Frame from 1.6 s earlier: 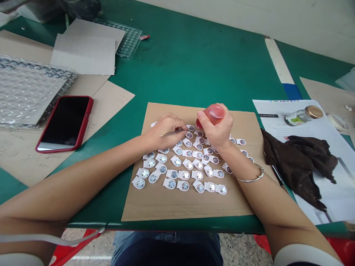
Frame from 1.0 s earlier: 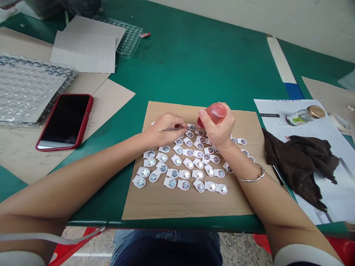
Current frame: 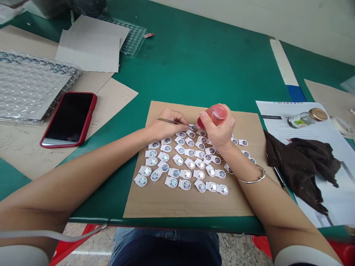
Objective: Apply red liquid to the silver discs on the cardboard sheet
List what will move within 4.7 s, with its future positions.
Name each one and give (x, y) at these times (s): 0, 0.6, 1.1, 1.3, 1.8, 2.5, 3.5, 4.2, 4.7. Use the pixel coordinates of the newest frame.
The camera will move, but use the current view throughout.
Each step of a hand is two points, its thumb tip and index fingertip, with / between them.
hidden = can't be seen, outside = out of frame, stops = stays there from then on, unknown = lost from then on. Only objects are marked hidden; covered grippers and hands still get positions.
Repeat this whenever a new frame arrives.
red liquid squeeze bottle: (213, 116) (213, 117) (212, 116) (212, 117) (268, 92) (320, 134) outside (246, 164) (245, 163)
metal tweezers with yellow end: (172, 122) (172, 120) (173, 119) (173, 119) (174, 118) (103, 161) (141, 142) (172, 207) (174, 206)
left hand: (189, 129)/(189, 129) (189, 127)/(189, 127) (189, 127)/(188, 127) (189, 127)/(188, 127) (192, 126)/(192, 124) (136, 157)/(135, 152) (167, 141)/(165, 138) (190, 193)/(198, 191) (190, 191)/(197, 192)
right hand: (200, 115)/(209, 112) (201, 115)/(209, 112) (200, 115)/(208, 113) (199, 116)/(208, 113) (291, 72)/(268, 81) outside/(334, 126) outside (246, 154)/(235, 155) (248, 153)/(237, 153)

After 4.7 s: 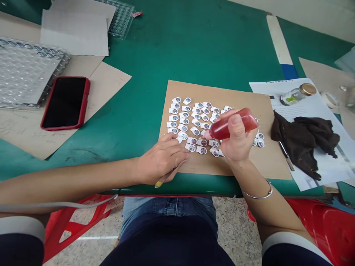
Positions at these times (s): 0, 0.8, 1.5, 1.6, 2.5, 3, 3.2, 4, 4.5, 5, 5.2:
red liquid squeeze bottle: (231, 125) (211, 131) (212, 131) (211, 131) (214, 128) (215, 130) (215, 131) (220, 131) (216, 132) stops
metal tweezers with yellow end: (171, 172) (176, 181) (176, 180) (176, 180) (174, 179) (172, 174) (171, 172) (166, 155) stops
left hand: (185, 161)/(191, 160) (189, 168)/(185, 168) (188, 167)/(185, 167) (189, 167)/(184, 167) (189, 166)/(186, 164) (186, 161)/(185, 164) (186, 160)/(184, 164) (185, 154)/(187, 157) stops
right hand: (233, 115)/(224, 119) (198, 131)/(201, 130) (199, 129)/(202, 130) (199, 129)/(202, 130) (200, 127)/(206, 126) (199, 129)/(207, 128) (199, 132)/(206, 131) (205, 131)/(210, 131) (200, 133)/(207, 132) stops

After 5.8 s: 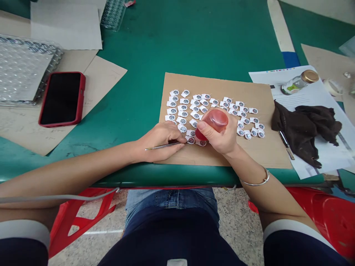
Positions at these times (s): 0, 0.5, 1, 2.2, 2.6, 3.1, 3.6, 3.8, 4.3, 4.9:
red liquid squeeze bottle: (212, 123) (212, 124) (211, 125) (277, 82) (248, 95) (238, 99) (215, 108) (212, 109) stops
metal tweezers with yellow end: (164, 146) (164, 145) (165, 145) (170, 120) (170, 140) (170, 144) (174, 159) stops
left hand: (183, 145)/(185, 148) (182, 144)/(185, 147) (182, 144)/(185, 147) (189, 124)/(189, 123) (187, 137)/(190, 137) (186, 139)/(188, 140) (188, 146)/(183, 149) stops
right hand: (196, 124)/(203, 124) (195, 125)/(202, 124) (194, 126)/(200, 124) (299, 54)/(265, 78) (261, 79)/(237, 89) (246, 82)/(232, 95) (204, 104)/(207, 107) (201, 107)/(204, 109) stops

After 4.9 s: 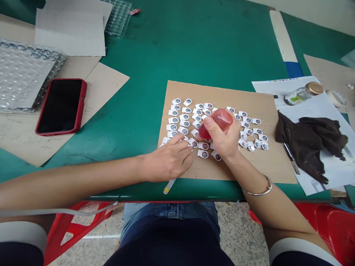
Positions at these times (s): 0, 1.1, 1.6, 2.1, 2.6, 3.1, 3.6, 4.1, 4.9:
red liquid squeeze bottle: (216, 123) (219, 123) (219, 124) (217, 126) (220, 126) (218, 127) (217, 129) (217, 128) (227, 130)
metal tweezers with yellow end: (176, 173) (175, 170) (174, 167) (174, 166) (170, 153) (169, 146) (169, 143) (169, 141) (176, 127)
left hand: (192, 159)/(184, 162) (190, 156)/(185, 160) (190, 154)/(185, 159) (191, 154)/(188, 158) (189, 150)/(190, 151) (188, 147)/(190, 149) (188, 146)/(189, 148) (186, 147)/(190, 147) (191, 143)/(190, 143)
right hand: (204, 120)/(208, 120) (205, 120)/(211, 121) (204, 123)/(209, 120) (202, 124)/(210, 123) (204, 124)/(212, 124) (201, 126)/(209, 126) (201, 128)/(209, 128) (201, 128)/(208, 128) (213, 129)/(216, 124)

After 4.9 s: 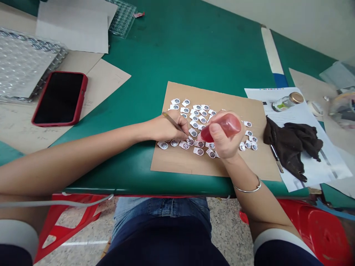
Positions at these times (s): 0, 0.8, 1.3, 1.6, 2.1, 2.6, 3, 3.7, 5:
red liquid squeeze bottle: (221, 128) (211, 128) (211, 129) (211, 128) (211, 128) (212, 128) (217, 126) (261, 109) (252, 113)
metal tweezers with yellow end: (175, 124) (171, 126) (171, 126) (171, 126) (171, 126) (170, 126) (170, 126) (139, 118) (155, 149)
left hand: (188, 139)/(188, 140) (187, 140)/(187, 140) (187, 140)/(187, 140) (187, 141)/(188, 140) (187, 140)/(188, 140) (187, 140)/(188, 140) (187, 141)/(188, 140) (161, 123)/(157, 121) (171, 145)/(173, 146)
right hand: (209, 126)/(212, 123) (197, 128)/(203, 125) (197, 127)/(204, 125) (197, 127)/(203, 125) (197, 127)/(203, 126) (197, 126)/(203, 126) (203, 124)/(208, 124) (290, 98)/(263, 100) (269, 100)/(253, 102)

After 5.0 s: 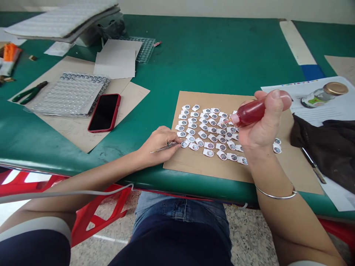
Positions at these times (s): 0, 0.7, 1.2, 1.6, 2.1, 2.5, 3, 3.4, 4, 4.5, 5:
red liquid squeeze bottle: (259, 109) (260, 109) (257, 111) (246, 114) (231, 125) (227, 128) (204, 137) (201, 137) (201, 137) (202, 136) (203, 135)
metal tweezers with yellow end: (166, 148) (156, 159) (157, 168) (165, 169) (162, 174) (163, 174) (164, 181) stops
silver disc on white tab: (185, 143) (183, 154) (186, 156) stops
left hand: (179, 145)/(182, 146) (175, 154)/(175, 155) (176, 164)/(178, 167) (179, 166)/(182, 170) (179, 165)/(176, 167) (178, 166)/(174, 168) (180, 172)/(174, 173) stops
right hand: (274, 93)/(259, 98) (280, 98)/(255, 94) (276, 97)/(253, 98) (255, 101)/(240, 102) (230, 117)/(222, 121) (228, 122)/(218, 121) (192, 136)/(197, 134) (190, 138)/(194, 137) (189, 137)/(194, 136) (190, 135)/(195, 135) (191, 135)/(196, 134)

